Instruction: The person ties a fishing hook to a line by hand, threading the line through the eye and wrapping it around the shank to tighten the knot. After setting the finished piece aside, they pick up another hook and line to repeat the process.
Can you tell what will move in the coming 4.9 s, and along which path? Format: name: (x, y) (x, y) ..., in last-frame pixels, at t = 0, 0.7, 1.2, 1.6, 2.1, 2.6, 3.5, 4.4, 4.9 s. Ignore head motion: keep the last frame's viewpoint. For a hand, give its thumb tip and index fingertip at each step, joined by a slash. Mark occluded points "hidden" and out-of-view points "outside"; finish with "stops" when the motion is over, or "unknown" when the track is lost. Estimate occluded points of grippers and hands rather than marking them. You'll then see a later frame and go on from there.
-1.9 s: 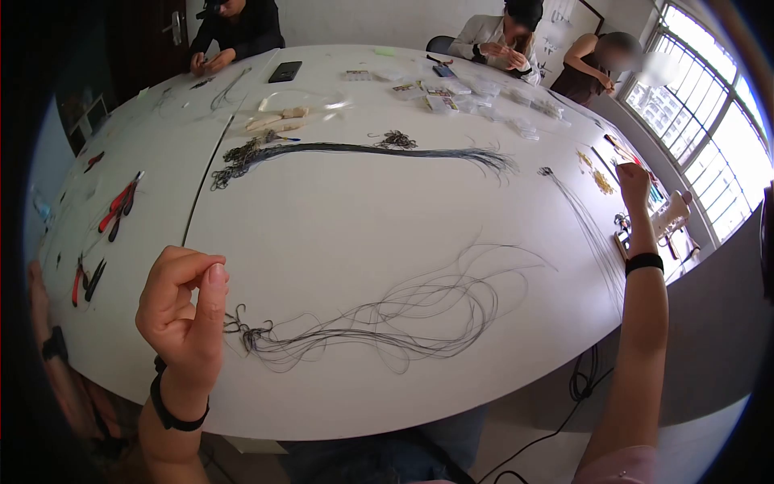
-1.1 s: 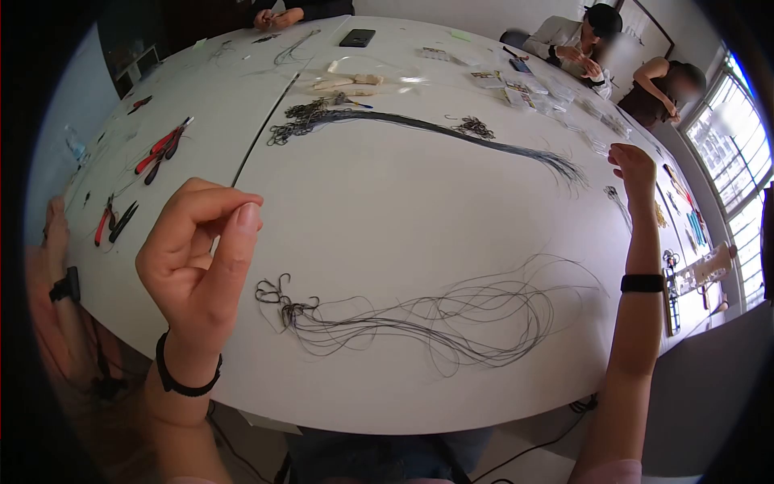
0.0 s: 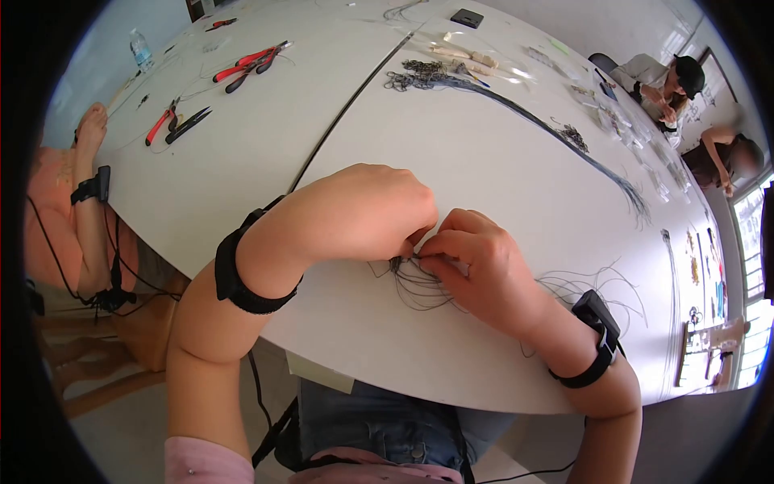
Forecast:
black fishing hook with line: (415, 257) (569, 159) (574, 175) (521, 206) (509, 183) (509, 185) (503, 190) (507, 176) (515, 198)
left hand: (391, 244)/(392, 238) (397, 242)/(386, 238) (422, 228)/(415, 224) (507, 203)/(503, 167) (502, 204)/(498, 140) (498, 212)/(502, 166) (499, 185)/(493, 201) (491, 168)/(481, 172) (491, 205)/(504, 194)
right hand: (435, 263)/(432, 259) (576, 167)/(574, 160) (584, 178)/(584, 174) (540, 209)/(539, 207) (530, 192)/(529, 182) (521, 195)/(512, 201) (521, 195)/(511, 198) (526, 193)/(512, 192) (520, 207)/(516, 203)

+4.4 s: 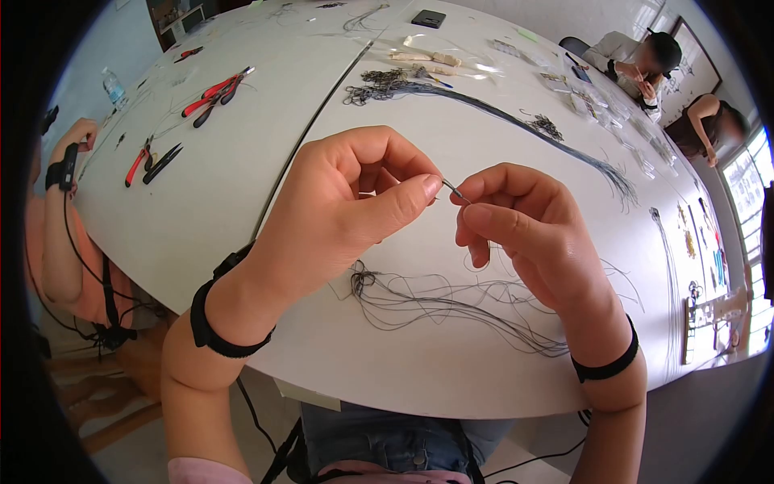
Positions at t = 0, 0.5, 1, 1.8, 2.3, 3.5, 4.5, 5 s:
black fishing hook with line: (451, 189) (461, 212) (476, 219) (459, 223) (459, 225) (469, 221) (463, 214) (454, 223)
left hand: (430, 184)/(424, 188) (435, 223)/(447, 210) (434, 233)/(452, 217) (420, 223)/(440, 216) (417, 227)/(435, 219) (425, 221)/(450, 209) (439, 222)/(439, 216) (446, 217)/(436, 226)
right hand: (473, 205)/(460, 204) (469, 220)/(466, 215) (499, 217)/(484, 215) (481, 223)/(474, 222) (477, 227)/(475, 228) (477, 225)/(464, 219) (484, 209)/(478, 208) (475, 226)/(467, 207)

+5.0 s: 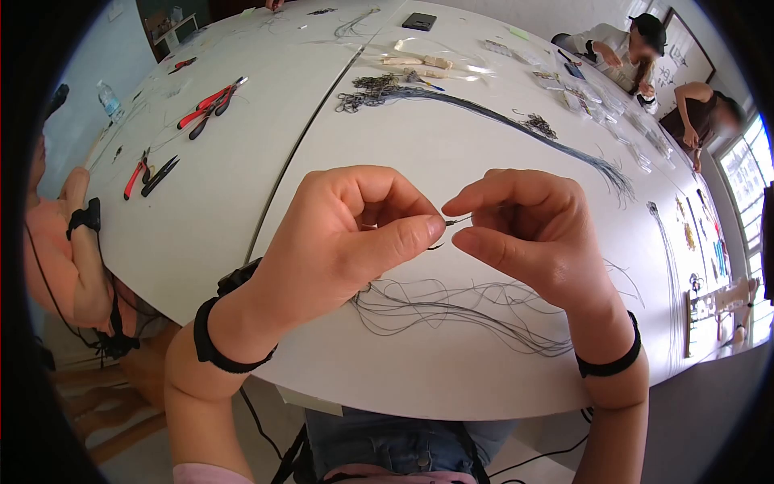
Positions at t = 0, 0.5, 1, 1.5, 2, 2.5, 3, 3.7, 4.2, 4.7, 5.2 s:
black fishing hook with line: (443, 230) (449, 213) (443, 209) (447, 223) (448, 223) (445, 229) (446, 233) (447, 223) (463, 175) (401, 121) (372, 145)
left hand: (434, 225)/(425, 234) (436, 235)/(446, 205) (417, 226)/(422, 217) (420, 236)/(428, 223) (419, 238)/(430, 226) (411, 236)/(434, 222) (412, 236)/(438, 222) (429, 227)/(442, 224) (407, 181)/(403, 182) (365, 128)/(361, 131) (376, 149)/(370, 147)
right hand: (463, 232)/(455, 214) (473, 205)/(460, 214) (486, 205)/(467, 215) (477, 226)/(470, 222) (476, 224)/(471, 224) (474, 235)/(465, 223) (469, 225)/(456, 226) (491, 223)/(476, 224) (694, 228)/(674, 229) unknown

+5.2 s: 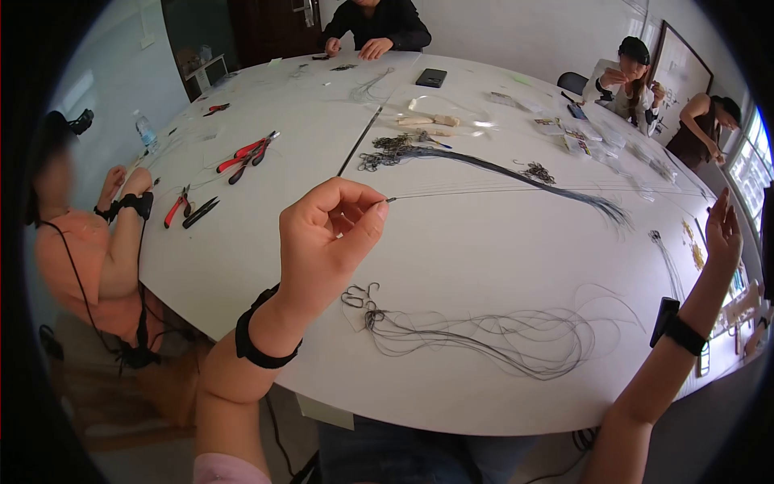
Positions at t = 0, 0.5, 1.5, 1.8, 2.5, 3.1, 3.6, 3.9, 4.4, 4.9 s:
black fishing hook with line: (387, 201) (406, 258) (433, 286) (431, 291) (439, 287) (429, 293) (437, 300) stops
left hand: (383, 208)/(379, 207) (390, 256)/(385, 257) (421, 292)/(425, 280) (425, 296)/(428, 283) (422, 300)/(427, 289) (420, 297)/(422, 288) (416, 300)/(425, 294) (427, 292)/(435, 293) (436, 305)/(432, 310) (427, 299)/(424, 310)
right hand: (730, 210)/(729, 199) (718, 224)/(715, 214) (502, 281)/(485, 235) (456, 298)/(448, 288) (462, 281)/(450, 290) (450, 287)/(445, 291) (461, 292)/(456, 296) (467, 300)/(468, 301) (462, 301)/(462, 298) (461, 298)/(456, 296)

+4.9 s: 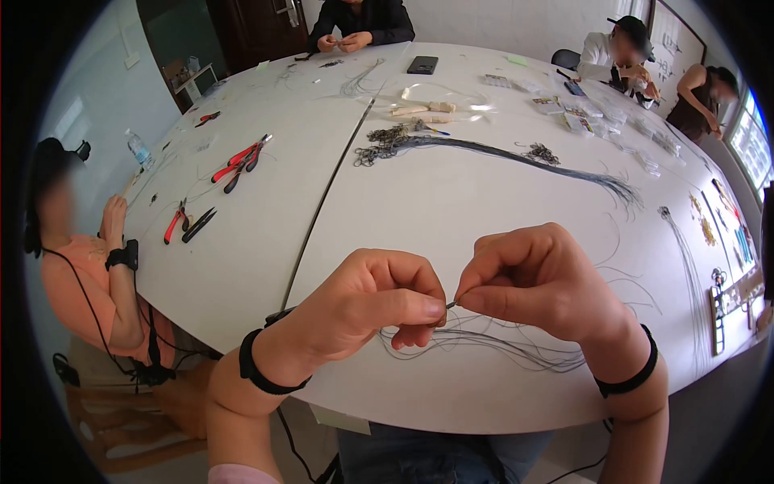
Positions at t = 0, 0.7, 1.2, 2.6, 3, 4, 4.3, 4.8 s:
black fishing hook with line: (445, 310) (446, 301) (445, 307) (451, 287) (442, 275) (410, 235) (397, 224) (386, 213)
left hand: (433, 305)/(430, 316) (432, 296)/(425, 312) (438, 296)/(434, 305) (434, 291)/(433, 288) (432, 281)/(424, 279) (405, 235)/(398, 242) (392, 222)/(385, 230) (380, 208)/(376, 218)
right hand: (470, 301)/(464, 299) (469, 286)/(458, 289) (465, 296)/(455, 291) (466, 289)/(459, 288) (479, 286)/(474, 285) unknown

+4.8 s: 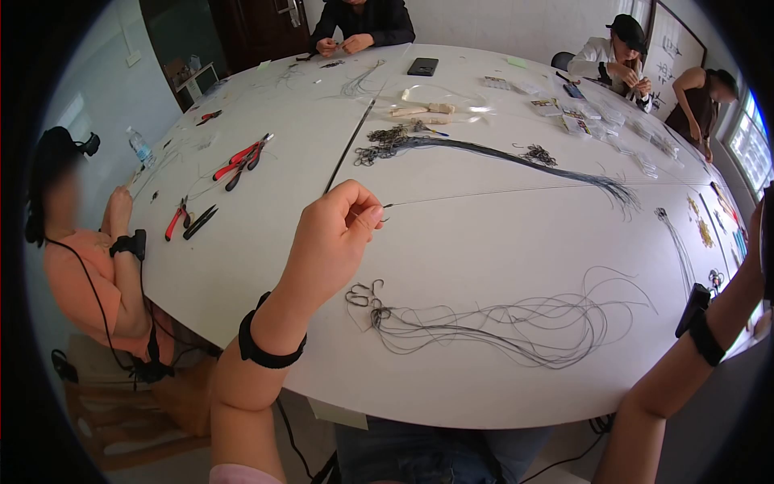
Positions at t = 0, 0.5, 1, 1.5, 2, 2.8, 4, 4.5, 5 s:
black fishing hook with line: (385, 211) (399, 212) (437, 258) (440, 264) (447, 292) (604, 185) hidden (725, 211) (663, 213)
left hand: (379, 206)/(375, 215) (391, 210)/(387, 217) (434, 258)/(425, 259) (435, 264)/(426, 262) (438, 296)/(430, 291) (391, 243)/(387, 240) (400, 247)/(407, 247) (394, 240)/(404, 240) (393, 239)/(400, 241)

